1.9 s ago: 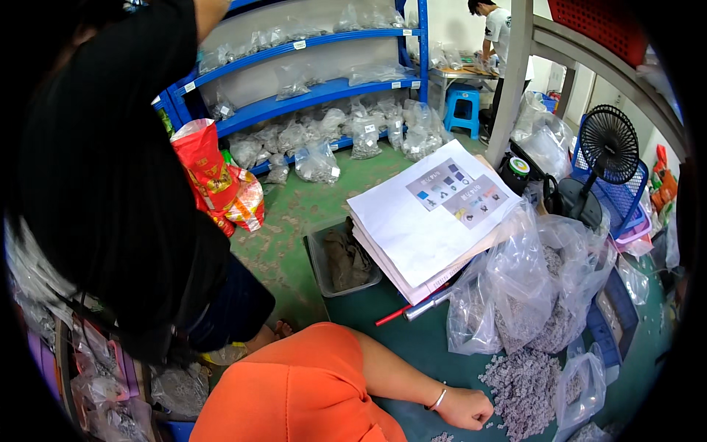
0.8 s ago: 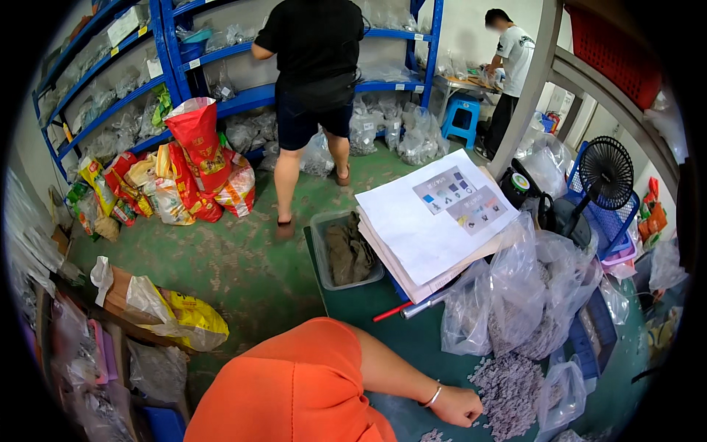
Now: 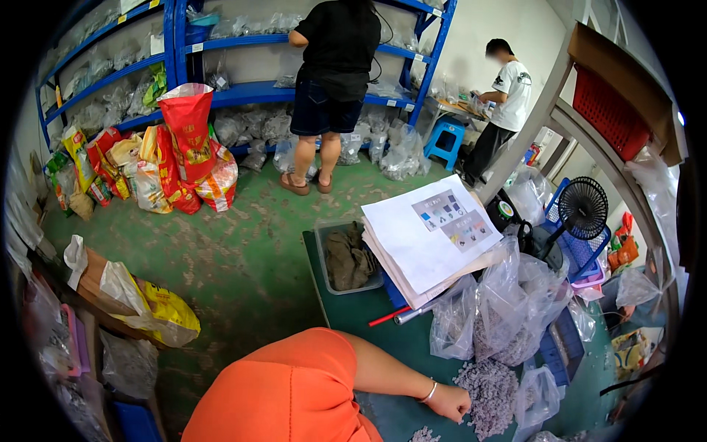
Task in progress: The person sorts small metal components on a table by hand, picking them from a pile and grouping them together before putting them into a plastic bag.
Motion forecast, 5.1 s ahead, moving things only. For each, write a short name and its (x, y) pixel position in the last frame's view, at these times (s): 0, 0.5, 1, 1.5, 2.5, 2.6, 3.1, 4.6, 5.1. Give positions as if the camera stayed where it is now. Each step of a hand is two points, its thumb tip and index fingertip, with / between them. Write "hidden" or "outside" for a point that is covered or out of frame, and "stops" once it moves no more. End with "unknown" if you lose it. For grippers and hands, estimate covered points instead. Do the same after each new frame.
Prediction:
left hand: (455, 420)/(454, 415) (457, 418)/(455, 413) (456, 418)/(454, 413) (452, 421)/(450, 417) (448, 420)/(447, 417) (448, 420)/(446, 417) (448, 420)/(446, 418) (435, 407)/(431, 404) (433, 406)/(429, 403)

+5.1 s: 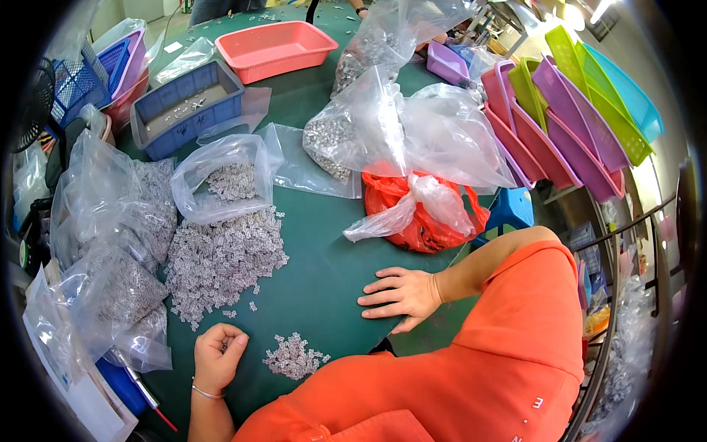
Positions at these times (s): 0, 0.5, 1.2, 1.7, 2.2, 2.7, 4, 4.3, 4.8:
right hand: (395, 330)/(366, 314) (396, 332)/(367, 316) (392, 331)/(365, 316) (393, 328)/(364, 312) (395, 325)/(365, 309) (400, 319)/(370, 302) (278, 333)/(271, 331) (238, 304)/(235, 300) (236, 300)/(234, 294)

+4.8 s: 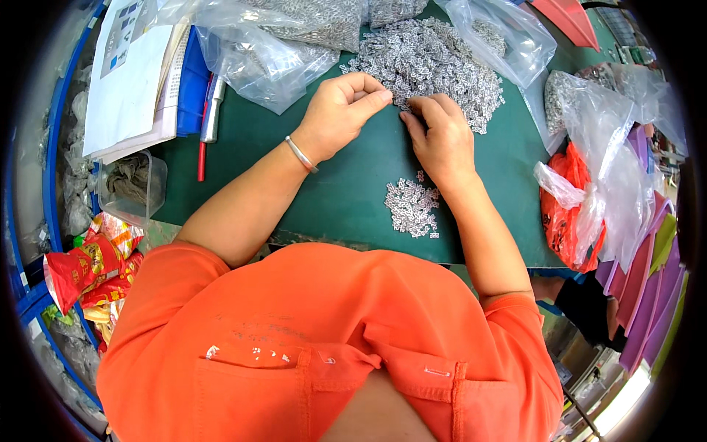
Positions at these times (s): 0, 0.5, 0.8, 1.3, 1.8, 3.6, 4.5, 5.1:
small silver metal component: (404, 108) (431, 147) hidden hidden hidden hidden hidden hidden
right hand: (410, 115)/(416, 110) (437, 153)/(440, 147) (430, 142)/(428, 134) (436, 144)/(433, 138) (426, 166)/(425, 159) (465, 134)/(451, 122) (461, 142)/(460, 135) (446, 160)/(443, 152)

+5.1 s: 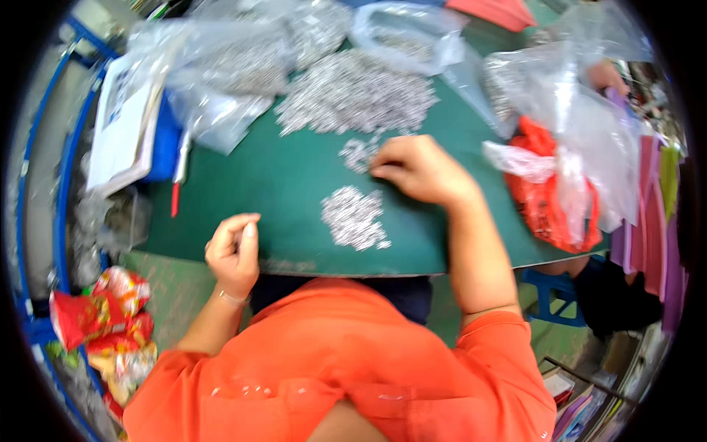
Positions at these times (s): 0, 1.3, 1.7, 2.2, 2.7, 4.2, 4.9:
left hand: (244, 225)/(246, 218) (237, 213)/(241, 211) (231, 223)/(235, 219) (233, 229)/(238, 223) (252, 224)/(253, 220) (257, 217)/(260, 214) (260, 218)/(261, 214)
right hand: (383, 171)/(379, 164) (373, 155)/(366, 149) (356, 187)/(351, 184) (354, 201)/(339, 195) (383, 158)/(372, 150) (365, 172)/(363, 165) (355, 168)/(354, 161)

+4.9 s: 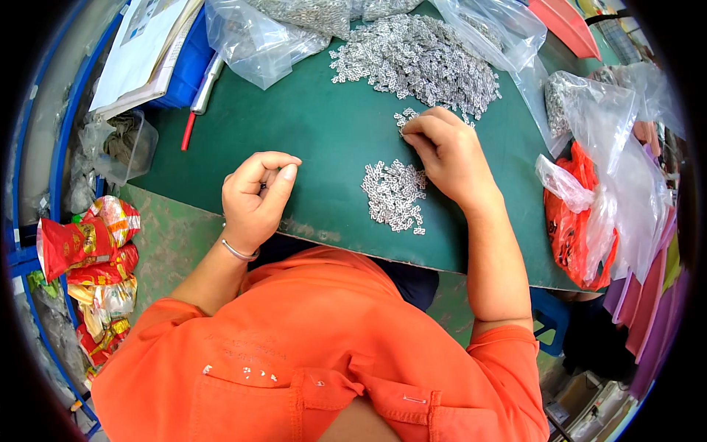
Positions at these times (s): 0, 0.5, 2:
left hand: (291, 168)/(293, 164) (294, 167)/(297, 165) (368, 91)/(381, 105)
right hand: (411, 141)/(411, 133) (422, 146)/(419, 139) (427, 112)/(427, 109)

